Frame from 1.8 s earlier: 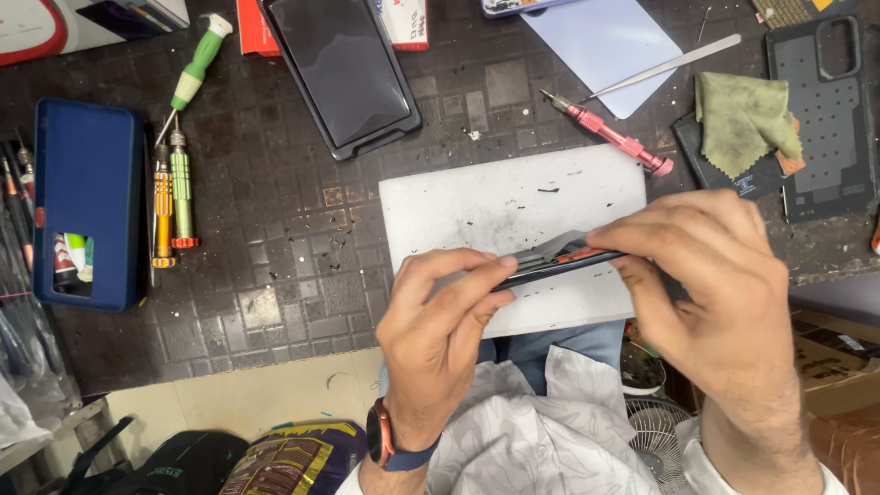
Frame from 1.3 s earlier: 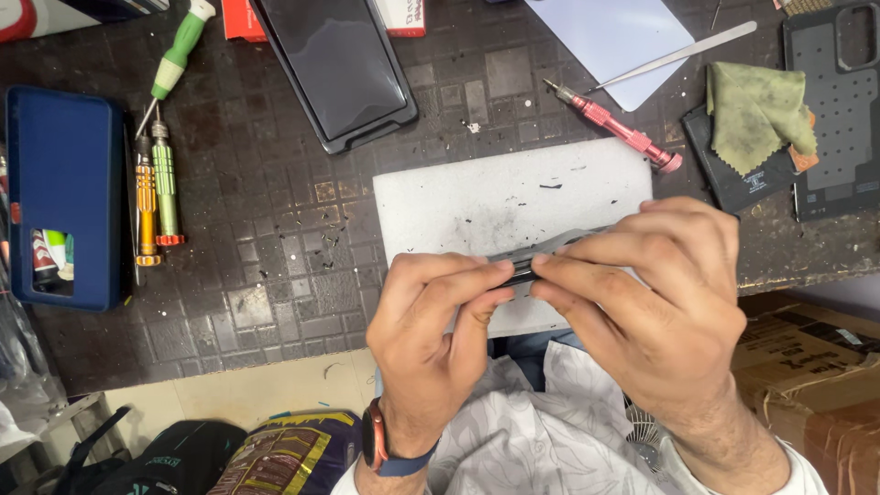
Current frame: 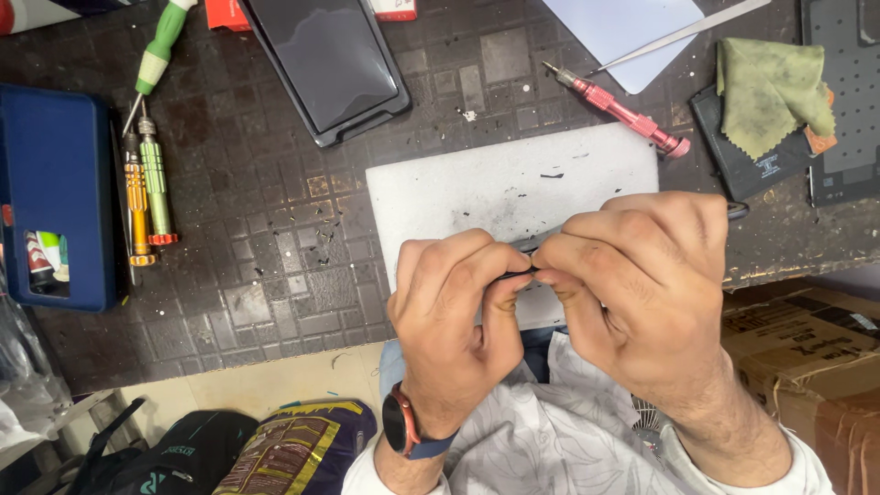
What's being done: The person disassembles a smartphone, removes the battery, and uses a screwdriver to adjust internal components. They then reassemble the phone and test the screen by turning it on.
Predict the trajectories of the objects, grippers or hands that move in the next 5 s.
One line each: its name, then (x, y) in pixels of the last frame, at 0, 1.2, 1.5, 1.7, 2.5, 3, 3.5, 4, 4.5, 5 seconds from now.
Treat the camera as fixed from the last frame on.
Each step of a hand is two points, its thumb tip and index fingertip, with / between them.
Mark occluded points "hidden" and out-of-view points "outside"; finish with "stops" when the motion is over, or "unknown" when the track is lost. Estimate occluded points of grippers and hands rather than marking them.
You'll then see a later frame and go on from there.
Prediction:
black smartphone: (533, 258) (528, 332) (580, 334) (572, 331) (606, 334) (612, 335) (855, 154) hidden hidden hidden
left hand: (520, 265)/(517, 257) (602, 416)/(507, 197) (615, 390)/(534, 195) (611, 367)/(528, 194) (649, 411)/(579, 225) (639, 409)/(587, 229) (810, 217)/(647, 54) unknown
right hand: (544, 265)/(550, 254) (563, 362)/(616, 343) (629, 439)/(642, 324) (650, 363)/(674, 266) (694, 342)/(692, 312) (709, 339)/(700, 313) (605, 242)/(606, 214) (584, 245)/(597, 218) (590, 243)/(590, 230) (606, 233)/(589, 237)

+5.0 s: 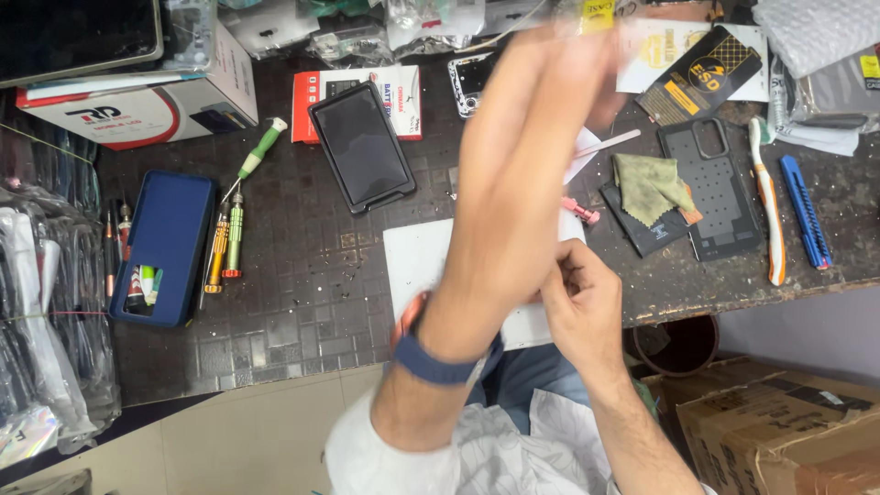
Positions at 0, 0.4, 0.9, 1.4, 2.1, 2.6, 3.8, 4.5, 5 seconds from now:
black phone back cover with camera cutout: (712, 188) (712, 188) (712, 188) (712, 188) (712, 188) (748, 161) (477, 292) (511, 301) (515, 323)
left hand: (571, 115)/(580, 121) (407, 321)/(408, 328) (404, 321)/(397, 322) (395, 313)/(390, 317) (424, 290)/(409, 299) (421, 288)/(406, 296) (462, 311)/(464, 313) (476, 310)/(469, 324) (444, 271)/(433, 257)
right hand: (544, 259)/(534, 264) (544, 259)/(535, 266) (539, 254)/(532, 260) (538, 255)/(535, 258) (695, 224)/(749, 196) (753, 208)/(806, 202) (563, 377)/(533, 350) (549, 360)/(549, 353) (565, 374)/(562, 374)

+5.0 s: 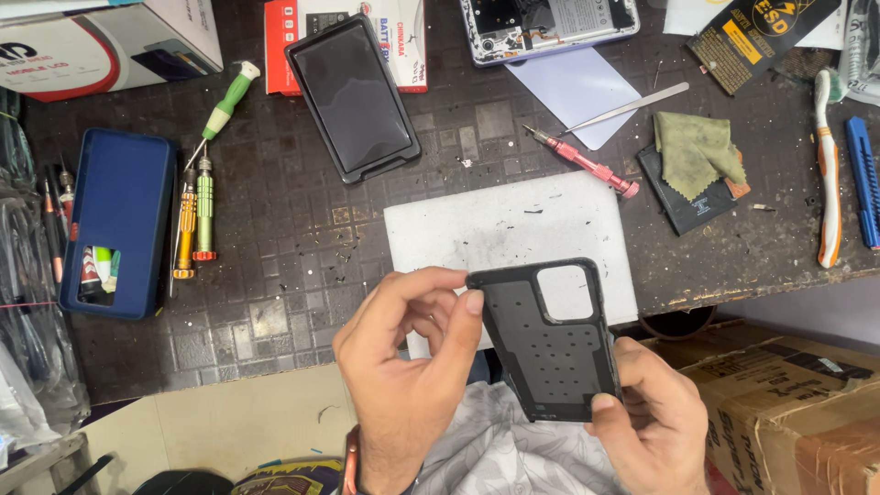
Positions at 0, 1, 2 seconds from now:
black phone back cover with camera cutout: (547, 341) (566, 340) (508, 315)
left hand: (475, 297)/(461, 280) (475, 298)/(489, 270) (487, 252)/(513, 217)
right hand: (599, 394)/(598, 397) (624, 382)/(614, 378) (666, 270)/(650, 266)

